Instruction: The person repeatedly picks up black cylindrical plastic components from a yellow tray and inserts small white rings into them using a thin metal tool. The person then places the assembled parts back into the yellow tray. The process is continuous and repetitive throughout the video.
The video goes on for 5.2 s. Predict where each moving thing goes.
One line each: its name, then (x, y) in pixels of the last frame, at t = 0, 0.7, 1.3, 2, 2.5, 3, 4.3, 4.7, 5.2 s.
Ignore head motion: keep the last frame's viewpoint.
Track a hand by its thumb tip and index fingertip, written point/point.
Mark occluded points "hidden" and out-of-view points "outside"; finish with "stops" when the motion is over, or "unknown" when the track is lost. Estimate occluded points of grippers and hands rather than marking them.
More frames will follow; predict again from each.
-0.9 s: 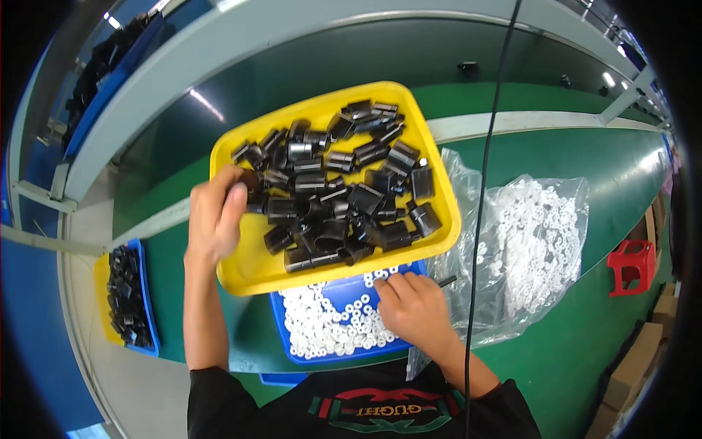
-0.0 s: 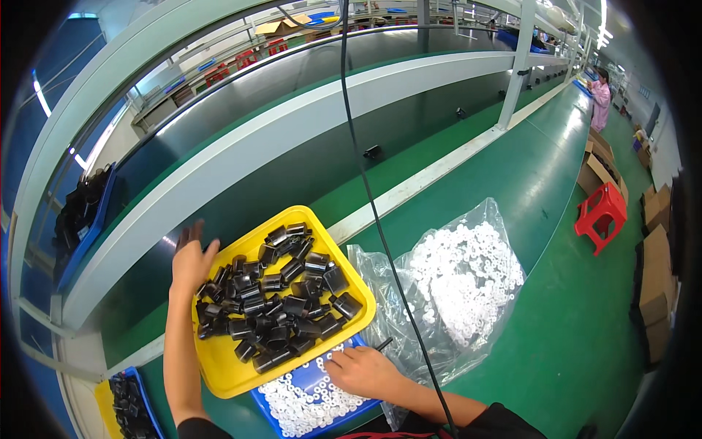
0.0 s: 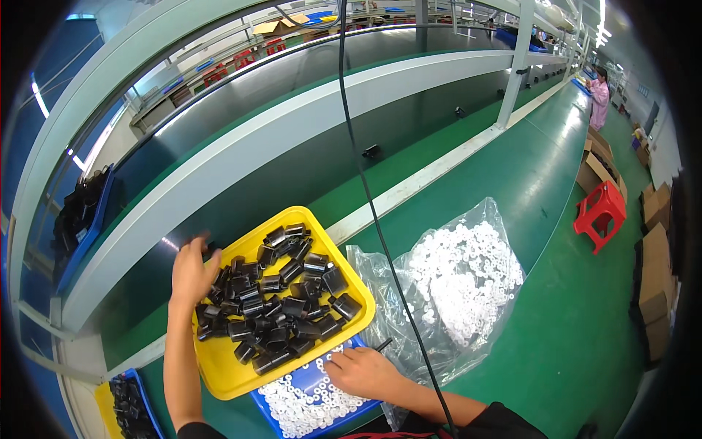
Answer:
black plastic shell: hidden (235, 345) (238, 379) (326, 410) (312, 413) (313, 404) (323, 398) (313, 402) (302, 410)
thin black rod tool: (381, 346) (379, 346) (380, 345) (351, 380) (362, 388) (348, 412) (346, 409) (340, 408) (331, 381)
left hand: (220, 255)/(204, 236) (249, 355)/(241, 335) (247, 389)/(234, 375) (342, 421)/(342, 397) (327, 422)/(316, 398) (317, 420)/(297, 395) (294, 407)/(275, 402) (302, 415)/(293, 386) (322, 416)/(304, 398)
right hand: (339, 374)/(340, 370) (334, 375)/(335, 370) (335, 373)/(333, 367) (340, 376)/(330, 369) (339, 389)/(335, 377) (322, 425)/(313, 410) (323, 414)/(310, 382) (320, 419)/(301, 388) (348, 416)/(331, 416)

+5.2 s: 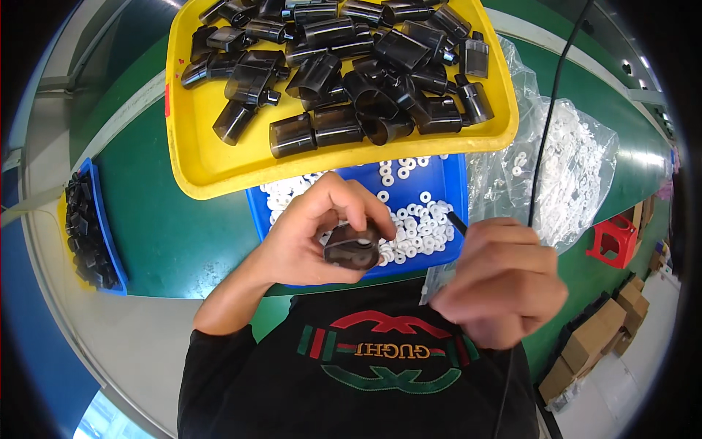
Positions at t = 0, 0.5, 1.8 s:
black plastic shell: (352, 246) (355, 238) (343, 226)
thin black rod tool: (461, 227) (391, 249) (439, 250)
left hand: (376, 267)/(370, 228) (382, 256)/(396, 226) (369, 243)/(357, 223)
right hand: (455, 305)/(444, 302) (452, 326)/(476, 338) (370, 246)/(396, 270)

